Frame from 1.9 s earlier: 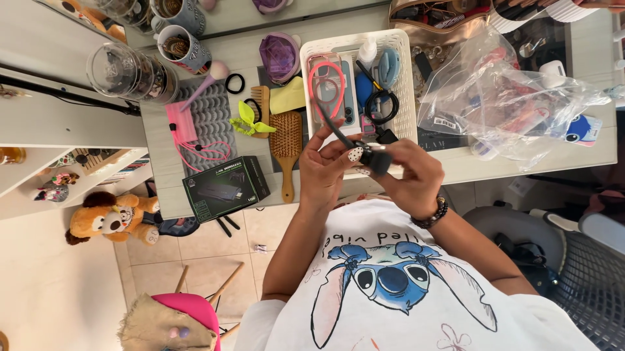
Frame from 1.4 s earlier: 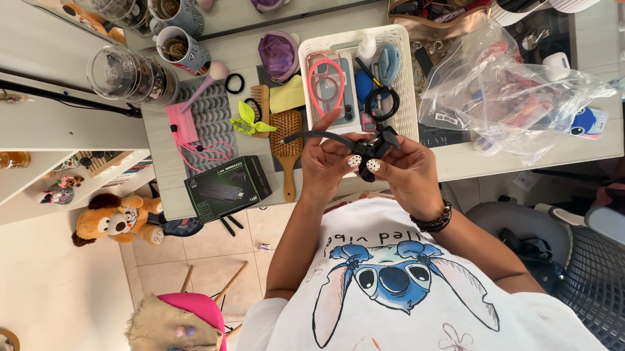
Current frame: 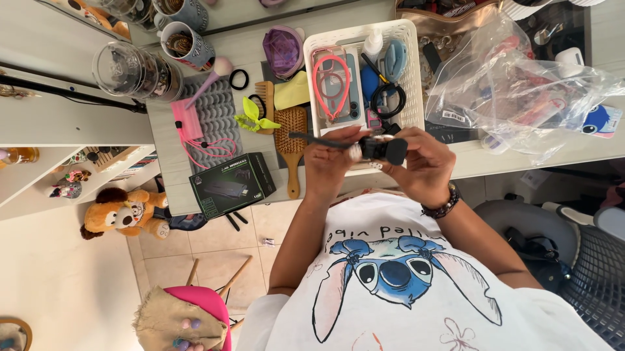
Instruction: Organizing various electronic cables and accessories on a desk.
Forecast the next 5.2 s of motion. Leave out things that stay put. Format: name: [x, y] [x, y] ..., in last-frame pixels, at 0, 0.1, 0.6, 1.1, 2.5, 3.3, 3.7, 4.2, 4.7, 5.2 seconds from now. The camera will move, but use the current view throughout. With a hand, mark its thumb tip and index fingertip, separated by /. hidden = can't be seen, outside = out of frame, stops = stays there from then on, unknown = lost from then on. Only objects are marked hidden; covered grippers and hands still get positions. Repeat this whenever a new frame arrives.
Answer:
black clamp holder with flexible arm: [369, 148] [366, 149] [369, 152] [369, 162] [354, 149] [361, 155] [361, 155] [362, 164] [362, 163] [372, 145]
left hand: [361, 155]/[355, 128] [365, 160]/[357, 131] [365, 168]/[360, 138] [363, 179]/[369, 156] [337, 166]/[324, 105] [347, 164]/[323, 107] [353, 164]/[327, 113] [357, 161]/[351, 170] [364, 161]/[353, 175] [372, 161]/[356, 159]
right hand: [378, 165]/[386, 146] [378, 164]/[387, 145] [378, 165]/[388, 144] [385, 163]/[377, 154] [368, 154]/[355, 144] [368, 161]/[366, 151] [369, 160]/[366, 145] [360, 178]/[362, 159] [374, 161]/[368, 156] [390, 140]/[380, 138]

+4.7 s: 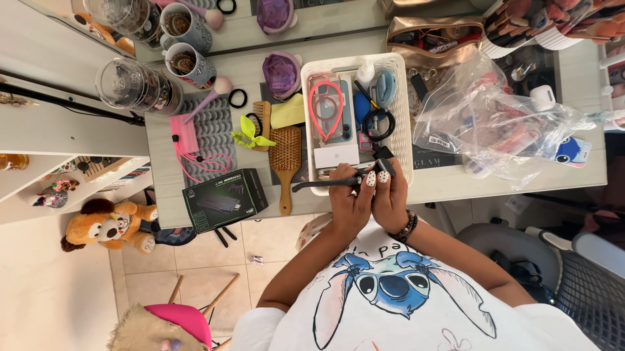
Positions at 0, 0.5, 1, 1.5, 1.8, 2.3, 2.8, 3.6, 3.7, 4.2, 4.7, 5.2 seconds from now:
black clamp holder with flexible arm: [365, 176] [374, 160] [386, 144] [397, 149] stops
clear round organizer top section: [129, 85] [129, 85] [129, 85] [129, 85] [129, 85] [119, 89] [86, 108] [98, 109] [98, 110] [100, 110] [104, 102] [110, 106]
neon green bow hair tie: [250, 136] [250, 136] [250, 136] [250, 136] [250, 136] [250, 136] [250, 136] [255, 129] [248, 119] [161, 111] [163, 107] [167, 107]
black ring hair tie: [237, 98] [237, 98] [237, 98] [237, 98] [237, 98] [237, 98] [237, 98] [265, 110] [259, 99] hidden hidden hidden
left hand: [371, 174]/[359, 187] [378, 174]/[362, 172] [380, 187]/[371, 165] [271, 207]/[262, 187] [128, 146]/[111, 133] [116, 93]/[128, 86] [61, 111]/[90, 99] [90, 113]/[105, 103] [91, 113]/[106, 105] [94, 115]/[108, 106] [95, 107]/[110, 101] [101, 110]/[116, 105]
right hand: [380, 175]/[373, 170] [394, 155]/[384, 153] [401, 150]/[391, 139] [319, 175]/[312, 166] [224, 126]/[210, 98] [160, 128]/[164, 80] [255, 108]/[252, 90] [263, 116]/[264, 105] [255, 102]/[255, 90] [171, 126]/[168, 120] [176, 141]/[169, 131] [190, 139]/[171, 129]

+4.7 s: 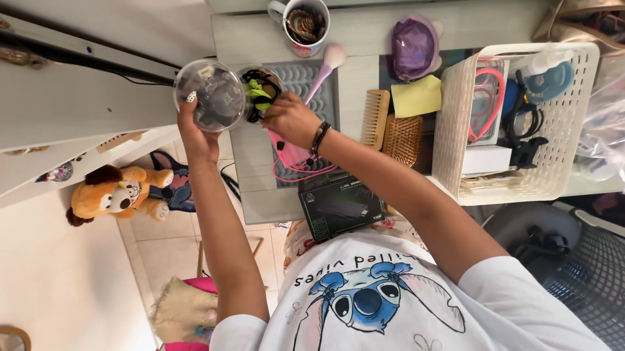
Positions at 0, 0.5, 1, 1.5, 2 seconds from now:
clear round organizer top section: [210, 96] [214, 99] [216, 101] [227, 96] [232, 46]
clear round organizer base with hair ties: [259, 92] [259, 92] [259, 92] [256, 100] [251, 69]
left hand: [192, 100]/[195, 84] [195, 101]/[200, 88] [200, 104]/[202, 92] [217, 109]/[211, 107] [195, 54]/[203, 43]
right hand: [272, 135]/[264, 123] [289, 133]/[267, 121] [271, 114]/[265, 110] [264, 117]/[258, 75] [258, 106]/[283, 54]

